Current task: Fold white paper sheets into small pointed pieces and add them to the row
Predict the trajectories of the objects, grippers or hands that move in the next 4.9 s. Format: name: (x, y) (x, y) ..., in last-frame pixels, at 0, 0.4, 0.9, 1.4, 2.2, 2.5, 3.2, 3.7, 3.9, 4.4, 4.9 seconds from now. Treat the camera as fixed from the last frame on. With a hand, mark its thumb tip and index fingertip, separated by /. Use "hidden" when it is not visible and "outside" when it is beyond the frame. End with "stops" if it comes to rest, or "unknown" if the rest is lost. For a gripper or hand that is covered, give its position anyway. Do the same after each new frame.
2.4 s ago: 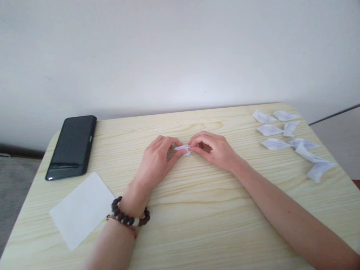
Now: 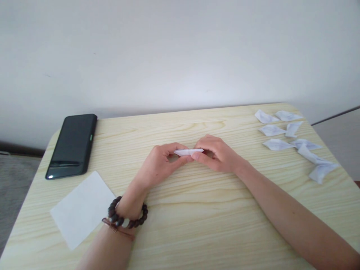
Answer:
left hand: (193, 157)/(191, 156) (189, 153)/(189, 159) (187, 146)/(188, 147) (191, 148)/(193, 146) (189, 153)/(194, 143) (186, 150)/(182, 141) (181, 151)/(177, 159) (181, 150)/(178, 156) (181, 150)/(184, 151) (188, 147)/(187, 148) (189, 149)/(188, 147)
right hand: (192, 155)/(201, 161) (192, 154)/(199, 162) (194, 150)/(201, 158) (191, 156)/(200, 160) (194, 153)/(200, 162) (193, 150)/(198, 158) (193, 150)/(198, 158) (194, 148)/(191, 145) (196, 149)/(189, 148) (197, 151)/(188, 151) (193, 150)/(192, 147)

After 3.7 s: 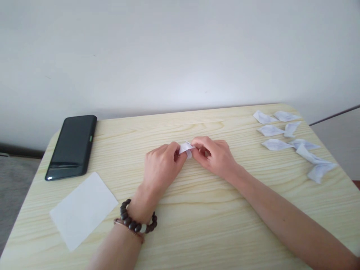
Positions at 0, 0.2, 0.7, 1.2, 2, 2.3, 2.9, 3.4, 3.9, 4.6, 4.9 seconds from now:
folded white paper boat: (187, 149) (186, 149) (185, 146) (187, 150) (187, 153) (186, 151) (185, 152) (188, 156) (190, 151) (190, 158) (190, 152)
left hand: (180, 151)/(178, 157) (181, 150)/(184, 152) (188, 147)/(186, 148) (188, 149)/(188, 148) (189, 150)/(187, 149) (192, 156)/(189, 154) (193, 158)/(187, 158) (188, 150)/(186, 162) (188, 148)/(185, 146) (190, 153)/(188, 156) (189, 148)/(186, 149)
right hand: (194, 149)/(190, 145) (195, 149)/(188, 149) (196, 151)/(187, 152) (192, 150)/(191, 148) (189, 154)/(192, 156) (191, 151)/(194, 158) (190, 155)/(195, 158) (190, 159)/(200, 163) (188, 161)/(198, 163) (191, 155)/(192, 157) (196, 146)/(196, 152)

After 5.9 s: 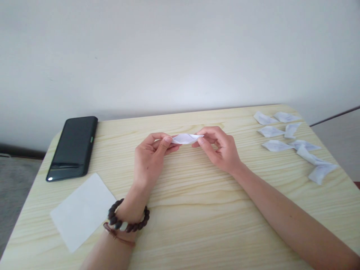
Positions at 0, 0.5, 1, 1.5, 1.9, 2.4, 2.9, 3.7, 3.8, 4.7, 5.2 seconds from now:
folded white paper boat: (185, 139) (187, 142) (187, 147) (173, 143) (184, 153) (186, 153) (189, 158) (188, 154) (189, 154) (190, 153) (187, 143)
left hand: (174, 135)/(171, 140) (181, 142)/(176, 143) (188, 151)/(183, 149) (173, 145)/(173, 138) (182, 153)/(179, 144) (187, 157)/(191, 153) (188, 159)/(182, 175) (185, 157)/(193, 171) (185, 157)/(192, 166) (183, 152)/(178, 173) (181, 150)/(186, 163)
right hand: (199, 141)/(197, 137) (194, 145)/(197, 146) (191, 152)/(194, 143) (203, 135)/(197, 133) (192, 147)/(191, 146) (195, 148)/(193, 152) (190, 161)/(199, 167) (195, 152)/(207, 165) (197, 150)/(207, 164) (196, 150)/(197, 165) (201, 139)/(205, 152)

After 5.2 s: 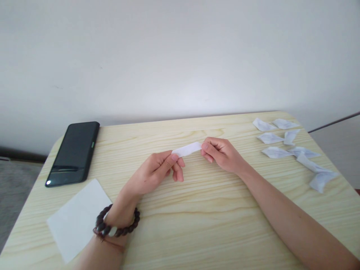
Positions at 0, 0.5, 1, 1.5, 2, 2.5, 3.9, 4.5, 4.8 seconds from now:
folded white paper boat: (187, 149) (189, 152) (188, 161) (189, 164) (185, 157) (187, 158) (187, 160) (189, 162) (189, 163)
left hand: (181, 156)/(185, 169) (184, 161)/(173, 182) (186, 162)/(184, 175) (187, 162)/(186, 173) (183, 158)/(181, 154) (182, 157)/(178, 154) (182, 160)/(182, 159) (182, 163)/(185, 161) (183, 163)/(185, 161)
right hand: (201, 145)/(205, 158) (202, 145)/(209, 159) (195, 160)/(197, 162) (193, 161)/(198, 168) (194, 158)/(191, 147) (198, 158)/(192, 159) (193, 160)/(190, 160) (193, 161)/(193, 163) (191, 163)/(189, 161)

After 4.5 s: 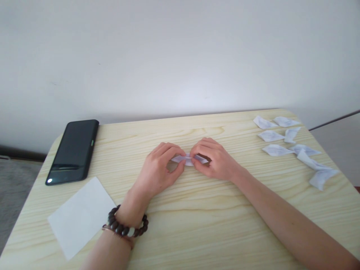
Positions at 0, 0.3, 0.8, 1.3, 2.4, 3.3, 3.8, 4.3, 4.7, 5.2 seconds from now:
folded white paper boat: (189, 160) (189, 161) (189, 159) (188, 158) (186, 158) (189, 161) (189, 162) (186, 158) (182, 147) (185, 155)
left hand: (183, 161)/(186, 159) (183, 161)/(185, 159) (184, 159)/(183, 156) (181, 158)/(183, 156) (186, 161)/(183, 158) (188, 165)/(187, 162) (184, 163)/(186, 161) (182, 163)/(178, 158) (172, 152)/(173, 147) (175, 154)/(176, 157)
right hand: (194, 159)/(193, 161) (192, 161)/(190, 159) (192, 161)/(190, 160) (191, 165)/(190, 159) (193, 161)/(198, 161) (193, 163)/(192, 161) (192, 165)/(192, 162) (191, 160)/(192, 155) (197, 146)/(197, 143) (194, 150)/(194, 151)

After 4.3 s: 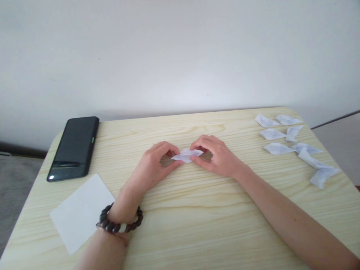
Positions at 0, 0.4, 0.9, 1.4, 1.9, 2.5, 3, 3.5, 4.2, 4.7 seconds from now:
folded white paper boat: (187, 155) (183, 145) (186, 152) (185, 149) (185, 146) (235, 156) (276, 155) (278, 157) (281, 161) (281, 161)
white paper sheet: (84, 212) (84, 212) (84, 212) (84, 212) (84, 212) (84, 212) (84, 212) (136, 184) (182, 139) (179, 147)
left hand: (182, 161)/(179, 156) (173, 150)/(174, 144) (176, 152)/(177, 155) (176, 151)/(174, 152) (168, 147)/(172, 145) (189, 173)/(181, 151) (149, 205)/(132, 180) (159, 200)/(162, 177) (174, 146)/(160, 128) (175, 149)/(169, 132)
right hand: (192, 158)/(192, 153) (198, 143)/(198, 141) (195, 148)/(195, 149) (196, 150)/(196, 148) (197, 147)/(195, 144) (258, 159)/(252, 159) (304, 161)/(294, 158) (275, 169)/(264, 167) (185, 146)/(193, 129) (187, 150)/(188, 131)

